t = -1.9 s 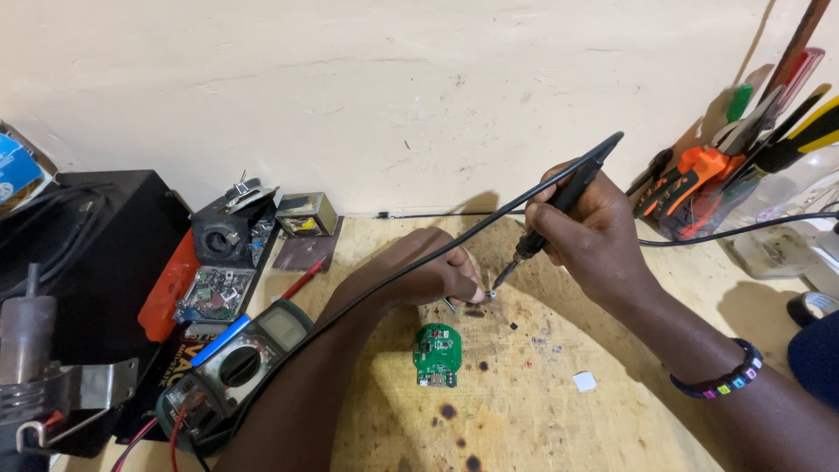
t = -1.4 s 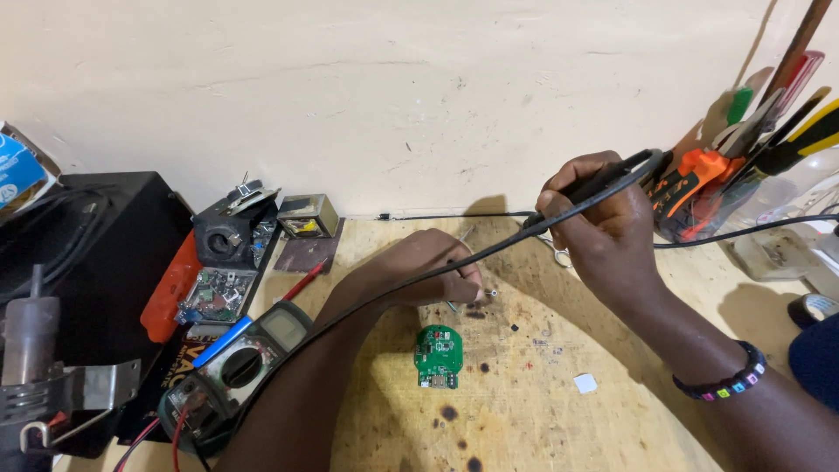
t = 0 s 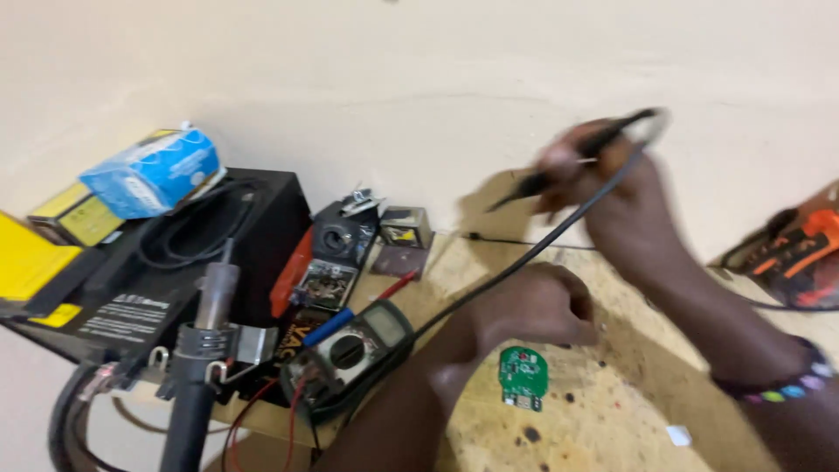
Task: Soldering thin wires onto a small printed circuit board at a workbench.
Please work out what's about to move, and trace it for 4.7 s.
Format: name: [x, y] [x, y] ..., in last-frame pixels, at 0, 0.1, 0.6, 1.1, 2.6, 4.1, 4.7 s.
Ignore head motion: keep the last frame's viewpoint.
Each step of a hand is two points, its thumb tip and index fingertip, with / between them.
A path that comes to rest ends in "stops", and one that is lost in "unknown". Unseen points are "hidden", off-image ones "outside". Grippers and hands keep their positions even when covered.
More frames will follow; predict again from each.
black soldering iron: [557, 170] [467, 169] [303, 236] [291, 266] [317, 262] stops
left hand: [587, 332]/[582, 335] [586, 337]/[587, 339] [588, 329]/[590, 325] [591, 326]/[578, 322] [579, 266]/[571, 266] [573, 284]/[565, 284] [573, 294]/[563, 293]
right hand: [550, 151]/[552, 158] [454, 160]/[456, 167] [280, 236]/[289, 226] [292, 265]/[291, 262] [587, 279]/[582, 262] [580, 323]/[579, 316] [588, 325]/[579, 312]

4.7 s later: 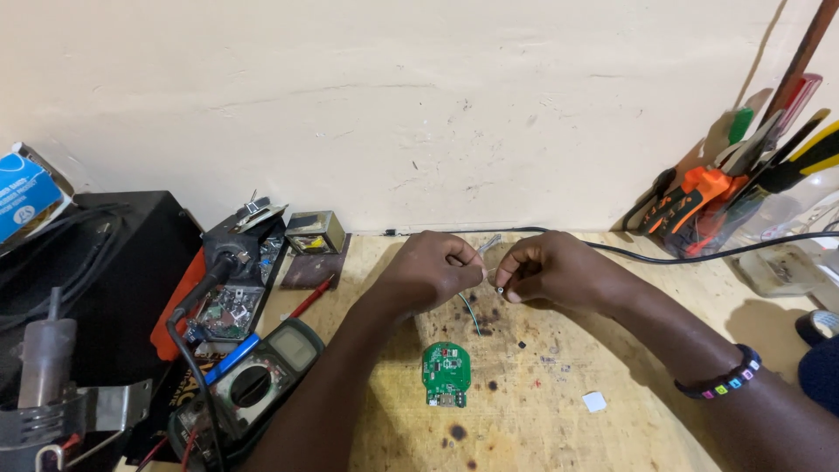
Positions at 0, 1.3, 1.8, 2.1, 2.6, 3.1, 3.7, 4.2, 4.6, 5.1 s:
black soldering iron: [207, 283] [192, 290] [535, 140] [550, 196] [548, 211] [543, 215] [538, 219] stops
thin green and white wires with tiny switch: [465, 300] [460, 307] [461, 314] stops
left hand: [487, 276]/[481, 275] [475, 284]/[482, 283] [483, 289]/[485, 289] [478, 290]/[484, 288] stops
right hand: [508, 303]/[500, 292] [206, 287]/[191, 278] [521, 123]/[515, 133] [543, 186]/[535, 190] [544, 196]/[535, 199] [537, 201]/[527, 199] [531, 208]/[522, 206] stops

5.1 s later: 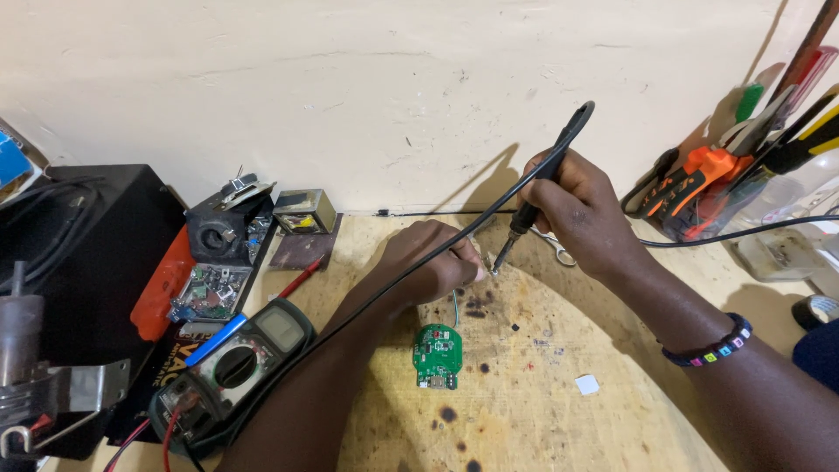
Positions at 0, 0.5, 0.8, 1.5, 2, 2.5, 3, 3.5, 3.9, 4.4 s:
black soldering iron: [535, 199] [535, 199] [537, 195] [536, 198] [537, 198] [539, 194] [567, 177] stops
left hand: [470, 275]/[481, 273] [470, 274]/[481, 272] [470, 275]/[480, 272] [472, 275]/[481, 271] [471, 274]/[482, 269] [471, 274]/[478, 272] [494, 253]/[484, 251] [493, 250]/[487, 248] stops
right hand: [526, 189]/[516, 189] [528, 188]/[518, 188] [531, 186]/[519, 183] [530, 186]/[520, 186] [529, 187]/[519, 187] [532, 185]/[522, 184] [559, 164]/[551, 163] stops

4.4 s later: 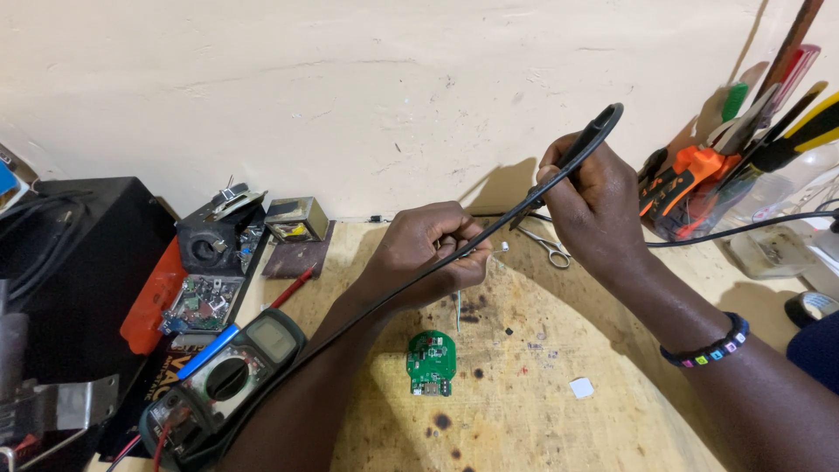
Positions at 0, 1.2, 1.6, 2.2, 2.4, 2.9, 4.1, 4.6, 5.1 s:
black soldering iron: [557, 181] [185, 257] [184, 277] stops
small metal scissors: [547, 248] [547, 248] [547, 248] [535, 240] [532, 244] [503, 216] [481, 219] stops
thin green and white wires with tiny switch: [459, 298] hidden [469, 284] [449, 266] [449, 266] [452, 254] [438, 251] stops
left hand: [483, 255]/[482, 250] [506, 275]/[497, 267] [483, 246]/[476, 243] [458, 234]/[457, 232] [459, 233]/[459, 232] [447, 223]/[444, 223] [437, 212]/[435, 209] stops
right hand: [549, 165]/[542, 167] [149, 249]/[156, 239] [505, 189]/[507, 172] [559, 265]/[549, 244] [558, 267]/[545, 250] [522, 241]/[501, 226] [520, 236]/[480, 221] [528, 223]/[487, 216] [526, 226]/[485, 219]

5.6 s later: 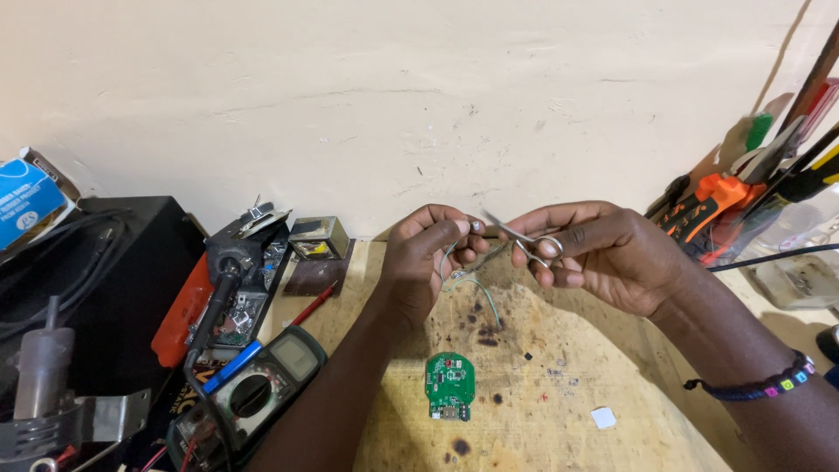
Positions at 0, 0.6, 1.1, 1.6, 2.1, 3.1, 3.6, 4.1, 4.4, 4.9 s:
small metal scissors: [518, 240] [531, 229] [511, 228] [527, 242] [530, 257] [524, 261] stops
left hand: [464, 226]/[465, 222] [485, 235]/[482, 224] [483, 234]/[478, 218] [471, 231]/[467, 217] [475, 237]/[474, 224] [475, 241]/[482, 230] stops
right hand: [552, 250]/[511, 235] [507, 252]/[503, 241] [515, 252]/[488, 227] [558, 260]/[517, 233] [561, 283]/[525, 256] [559, 281]/[531, 266] stops

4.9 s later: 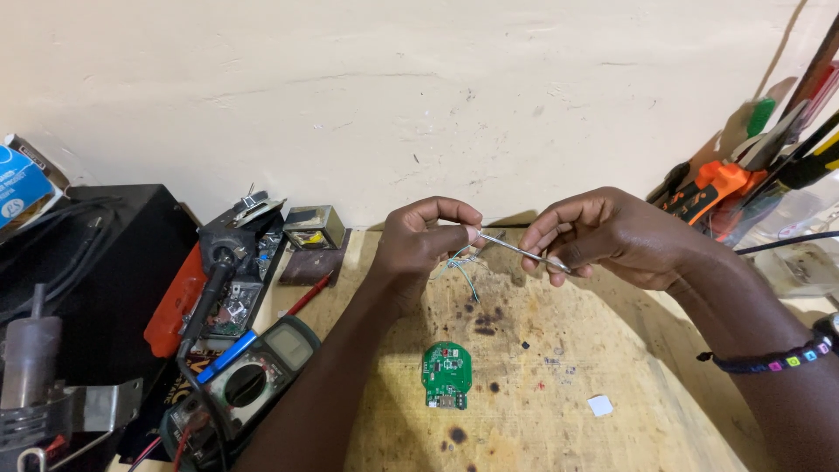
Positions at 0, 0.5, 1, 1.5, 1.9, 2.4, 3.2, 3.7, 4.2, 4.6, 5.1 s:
right hand: [554, 267]/[527, 252] [550, 269]/[520, 246] [546, 281]/[513, 259] [545, 279]/[513, 258] [542, 279]/[512, 259] [542, 280]/[512, 258] [543, 278]/[515, 257] [545, 277]/[517, 256] [545, 279]/[517, 257] [546, 279]/[516, 255] [554, 276]/[520, 262]

